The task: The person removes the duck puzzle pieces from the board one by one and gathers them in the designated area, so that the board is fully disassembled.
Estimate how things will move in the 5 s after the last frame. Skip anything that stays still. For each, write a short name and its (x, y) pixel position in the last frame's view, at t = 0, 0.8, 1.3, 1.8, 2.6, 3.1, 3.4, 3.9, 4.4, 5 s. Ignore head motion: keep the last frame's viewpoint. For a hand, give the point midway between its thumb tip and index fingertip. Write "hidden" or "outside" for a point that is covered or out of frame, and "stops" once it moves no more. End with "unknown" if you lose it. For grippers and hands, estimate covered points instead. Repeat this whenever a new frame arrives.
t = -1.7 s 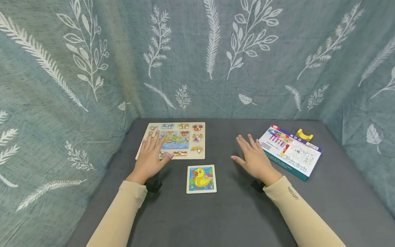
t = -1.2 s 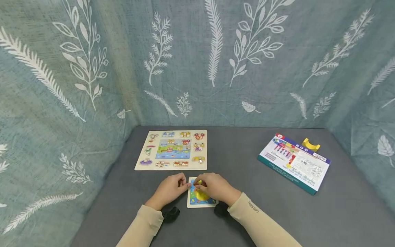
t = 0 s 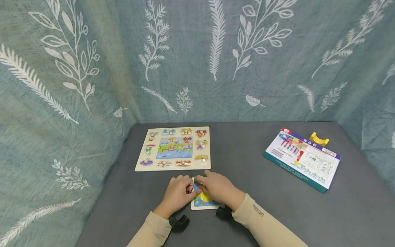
blue corner jigsaw piece with orange beak: (197, 185) (199, 183) (204, 181) (225, 161) (231, 168) (235, 172) stops
yellow duck head jigsaw piece: (206, 184) (206, 184) (206, 184) (206, 184) (206, 184) (205, 186) (205, 182) (234, 161) (246, 174) (248, 173)
right hand: (189, 182) (190, 180) (195, 180) (216, 162) (206, 171) (192, 185) (193, 183) (222, 163) (236, 173) (212, 172)

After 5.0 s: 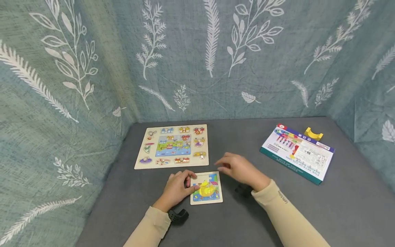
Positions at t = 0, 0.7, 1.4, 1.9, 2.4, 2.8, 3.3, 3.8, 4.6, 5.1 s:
blue and green corner jigsaw piece: (214, 178) (214, 181) (214, 178) (213, 178) (259, 159) (259, 165) (262, 167) stops
blue, orange and yellow edge jigsaw piece: (197, 187) (197, 187) (197, 187) (197, 187) (197, 187) (197, 187) (197, 187) (197, 187) (201, 184) (232, 183)
left hand: (191, 180) (191, 181) (191, 180) (190, 181) (191, 181) (190, 180) (189, 183) (186, 189) stops
right hand: (210, 168) (201, 180) (201, 181) (203, 178) (244, 160) (248, 166) (209, 179) (189, 187) (194, 181) (223, 182)

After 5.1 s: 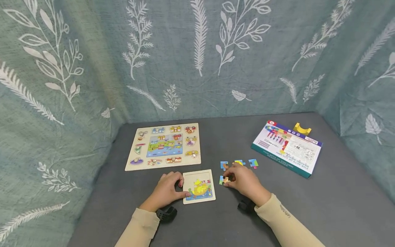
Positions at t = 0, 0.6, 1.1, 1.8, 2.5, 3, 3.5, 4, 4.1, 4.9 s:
yellow duck body jigsaw piece: (199, 186) (199, 186) (195, 187) (197, 184) (241, 177) (240, 184) stops
pink and yellow duck tail jigsaw piece: (207, 185) (207, 185) (207, 185) (207, 185) (207, 185) (207, 185) (203, 186) (203, 185) (205, 182) (255, 184)
right hand: (215, 179) (203, 177) (182, 188) (184, 187) (227, 174) (229, 180) (191, 185) (193, 184) (196, 181) (243, 178)

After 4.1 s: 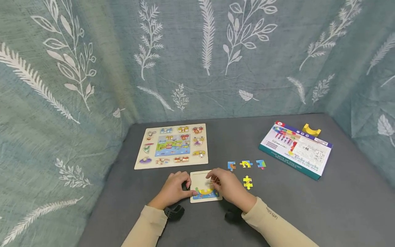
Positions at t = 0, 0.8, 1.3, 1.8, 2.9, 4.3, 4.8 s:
pink and yellow duck tail jigsaw piece: (212, 182) (262, 184) stops
blue water jigsaw piece with green tab: (197, 196) (197, 196) (197, 196) (196, 195) (201, 186) hidden hidden
left hand: (185, 188) (186, 188) (185, 188) (184, 178) stops
right hand: (203, 180) (250, 179) (231, 176) (186, 191) (192, 181) (192, 194) (195, 190)

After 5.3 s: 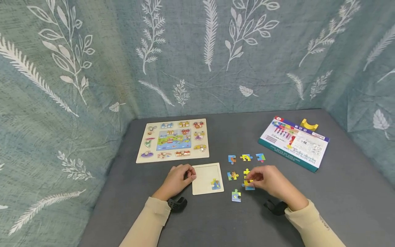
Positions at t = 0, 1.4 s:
right hand: (237, 180) (205, 185)

